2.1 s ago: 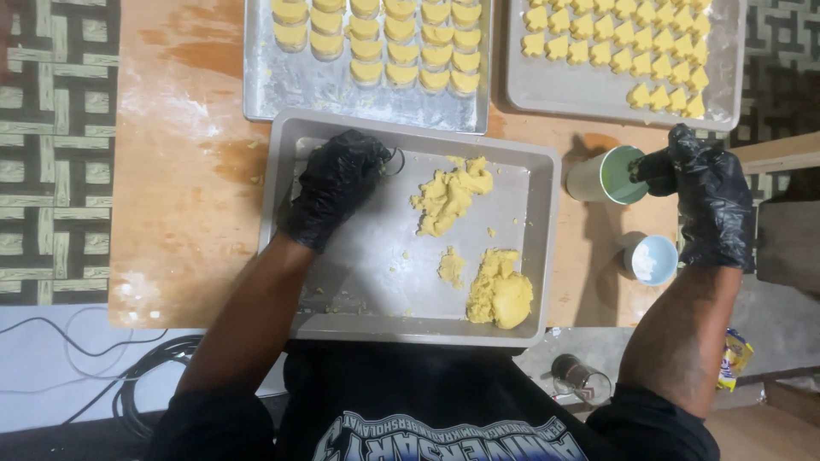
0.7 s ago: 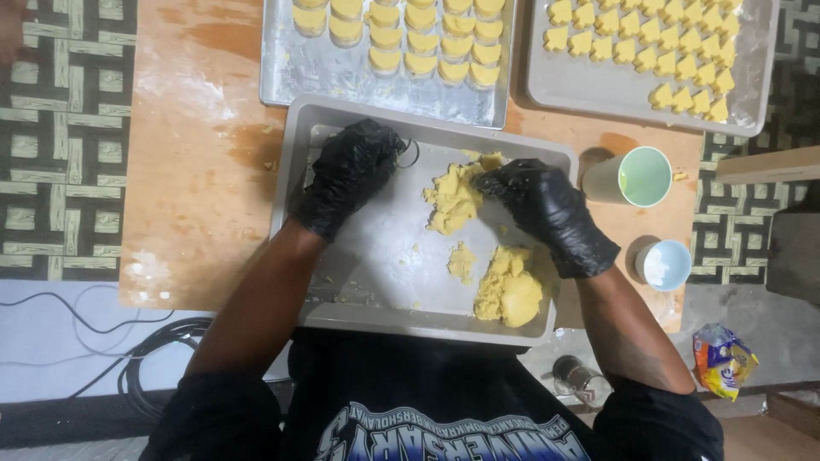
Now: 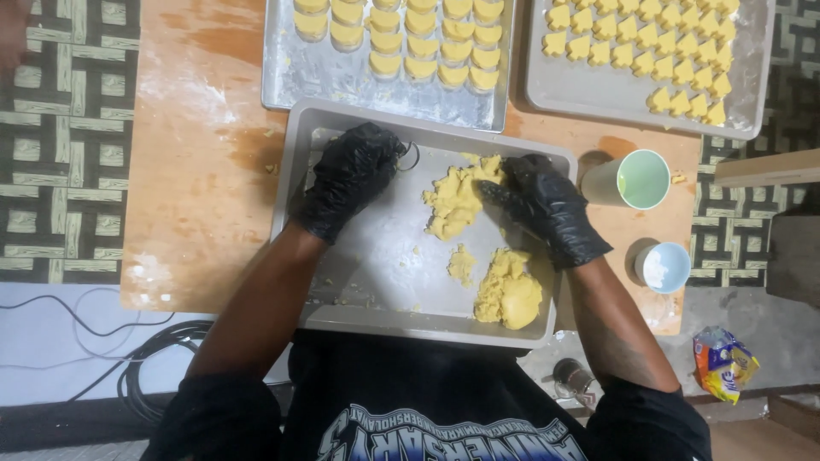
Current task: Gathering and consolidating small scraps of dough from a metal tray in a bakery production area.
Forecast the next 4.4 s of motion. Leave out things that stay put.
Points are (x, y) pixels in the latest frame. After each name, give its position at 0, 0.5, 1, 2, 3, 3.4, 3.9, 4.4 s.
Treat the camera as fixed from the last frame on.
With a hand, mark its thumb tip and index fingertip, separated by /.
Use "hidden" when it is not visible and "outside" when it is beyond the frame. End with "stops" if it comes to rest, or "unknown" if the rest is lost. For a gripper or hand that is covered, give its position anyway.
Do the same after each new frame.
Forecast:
clump of yellow dough scraps: (459, 197) (442, 206) (451, 214) (444, 209) (430, 216) (437, 224) (460, 207) (442, 201)
right hand: (484, 193)/(495, 171) (455, 209)/(471, 172) (471, 205)/(461, 191) (468, 235)/(468, 218) (430, 229)/(440, 196) (434, 242)/(419, 209) (477, 250)/(466, 210) (401, 227)/(427, 159)

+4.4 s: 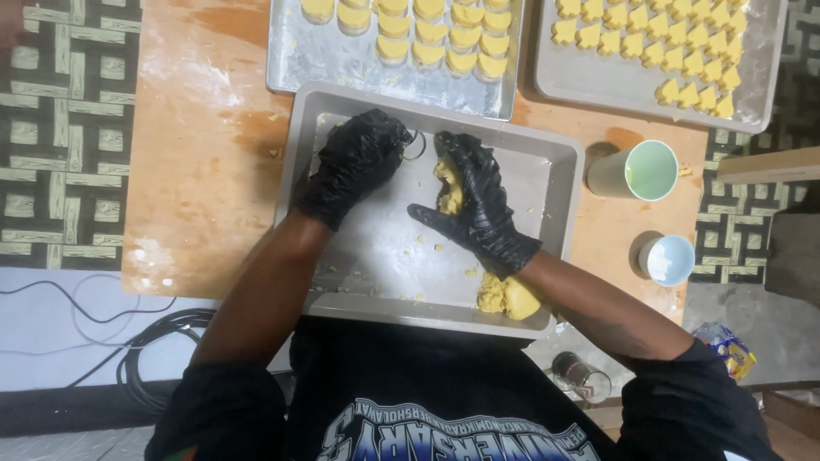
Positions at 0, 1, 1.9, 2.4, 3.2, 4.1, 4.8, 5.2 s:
metal crescent cookie cutter: (414, 143) (418, 175) (407, 157) (401, 152) (403, 154) (399, 152) (392, 132) hidden
clump of yellow dough scraps: (448, 187) (432, 225) (433, 220) (430, 245) (465, 182) (458, 194) (465, 191) (466, 187)
left hand: (398, 145)/(401, 138) (418, 175)/(414, 163) (407, 158)/(409, 140) (399, 151)/(403, 137) (398, 152)/(401, 136) (395, 145)/(394, 141) (388, 128)/(393, 126) (386, 127)/(378, 126)
right hand: (407, 213)/(435, 142) (419, 237)/(411, 205) (406, 264)/(422, 172) (401, 237)/(396, 225) (420, 247)/(419, 228) (476, 208)/(469, 175) (470, 225)/(475, 153) (481, 214)/(484, 180)

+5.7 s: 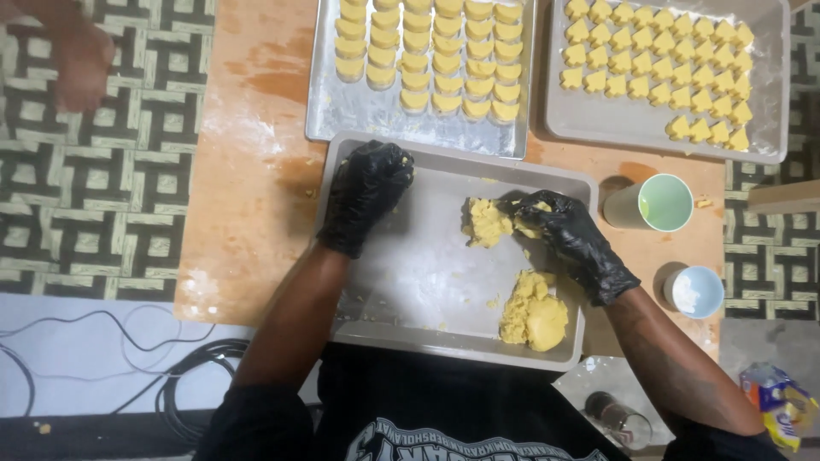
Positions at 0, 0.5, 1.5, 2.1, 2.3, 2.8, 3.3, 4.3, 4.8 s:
small kneaded piece of yellow dough: (530, 220) (563, 229) (593, 211) (578, 228) (561, 217) (556, 230) (527, 208) (537, 207) (550, 228)
left hand: (418, 173)/(411, 168) (422, 174)/(419, 162) (430, 171)/(428, 166) (414, 174)/(422, 166) (423, 176)/(419, 169) (414, 176)/(418, 166) (407, 176)/(411, 163) (412, 190)/(413, 170) (415, 196)/(414, 173)
right hand: (509, 208)/(505, 198) (549, 171)/(533, 180) (595, 178)/(574, 176) (606, 180)/(583, 225) (571, 179)/(560, 193) (577, 190)/(549, 198) (543, 193)/(527, 184) (537, 161)/(503, 172) (556, 189)/(539, 204)

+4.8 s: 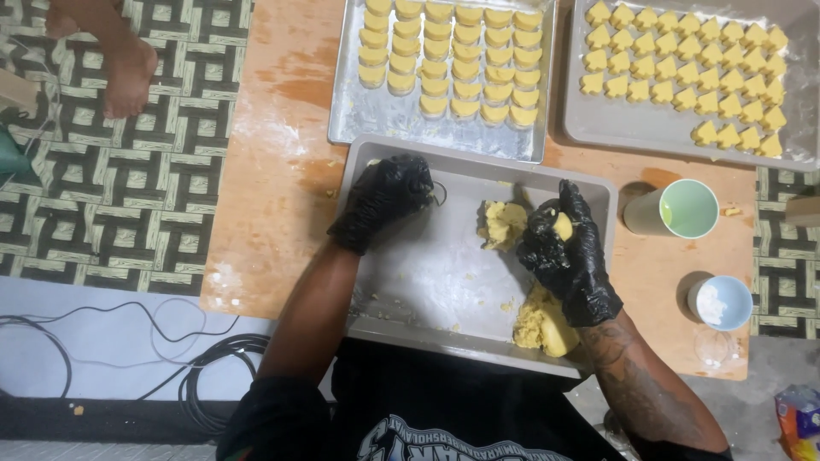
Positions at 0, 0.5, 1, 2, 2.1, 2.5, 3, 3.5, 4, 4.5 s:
small kneaded piece of yellow dough: (561, 227) (510, 215) (462, 190) (446, 199) (445, 199) (439, 202) stops
left hand: (426, 196)/(425, 173) (431, 203)/(432, 171) (425, 201)/(430, 186) (425, 198)/(430, 181) (426, 200)/(430, 181) (426, 197)/(430, 181) (418, 198)/(419, 193) stops
right hand: (567, 188)/(550, 202) (496, 191)/(487, 173) (444, 201)/(447, 182) (416, 250)/(431, 189) (416, 255)/(433, 187) (429, 244)/(449, 184) (416, 267)/(422, 200) (417, 254)/(430, 193) (425, 247)/(448, 185) (430, 255)/(428, 203)

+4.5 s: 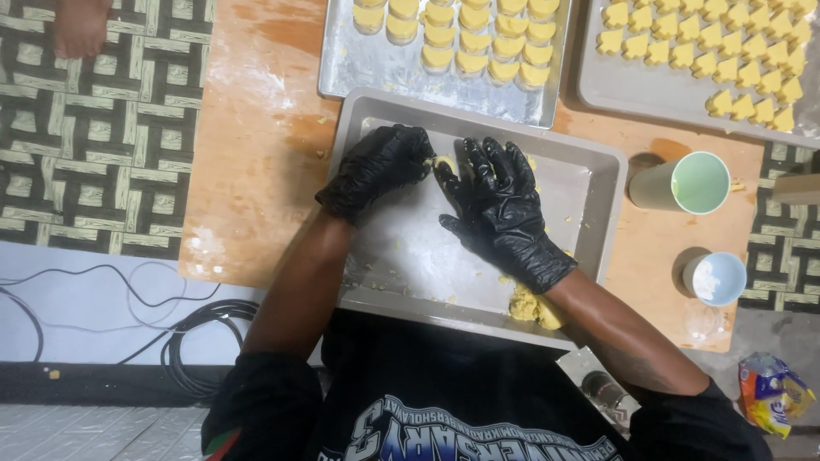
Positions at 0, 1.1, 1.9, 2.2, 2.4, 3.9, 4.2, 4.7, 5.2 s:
small kneaded piece of yellow dough: (442, 164) (447, 165) (431, 173) (424, 171) (425, 171) (423, 167) (426, 174) stops
left hand: (420, 166)/(421, 152) (438, 177)/(442, 145) (423, 189)/(431, 162) (419, 187)/(428, 160) (422, 187)/(431, 157) (416, 176)/(415, 160) (415, 170)/(418, 158) stops
right hand: (434, 225)/(433, 168) (501, 206)/(510, 177) (463, 163)/(469, 146) (444, 170)/(446, 164) (436, 175)/(438, 166) (427, 180)/(426, 168) (416, 218)/(420, 159) (414, 221)/(446, 150) (410, 223)/(437, 149)

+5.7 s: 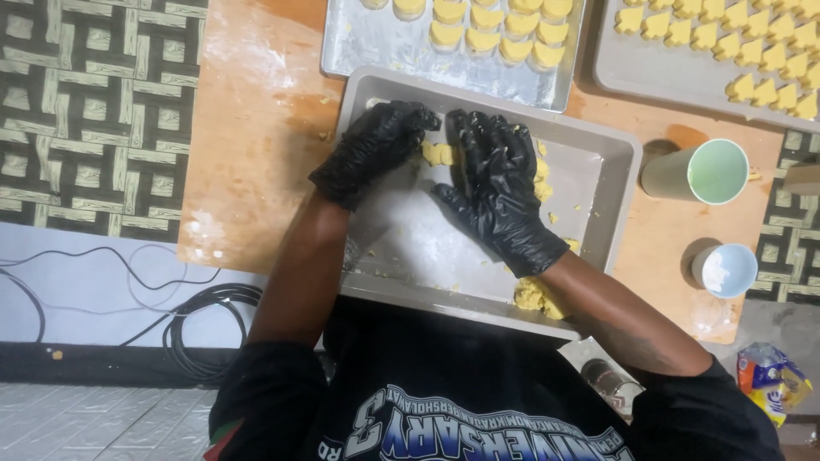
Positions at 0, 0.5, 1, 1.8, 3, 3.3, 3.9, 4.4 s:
left hand: (417, 139)/(424, 126) (420, 101)/(428, 103) (414, 103)/(418, 90) (418, 108)/(410, 85) (424, 106)/(411, 82) (421, 105)/(407, 79) stops
right hand: (429, 194)/(452, 122) (414, 192)/(434, 126) (408, 205)/(411, 137) (399, 214)/(409, 136) (401, 197)/(426, 119) (403, 199)/(438, 115) (393, 207)/(427, 118) (405, 199)/(413, 133)

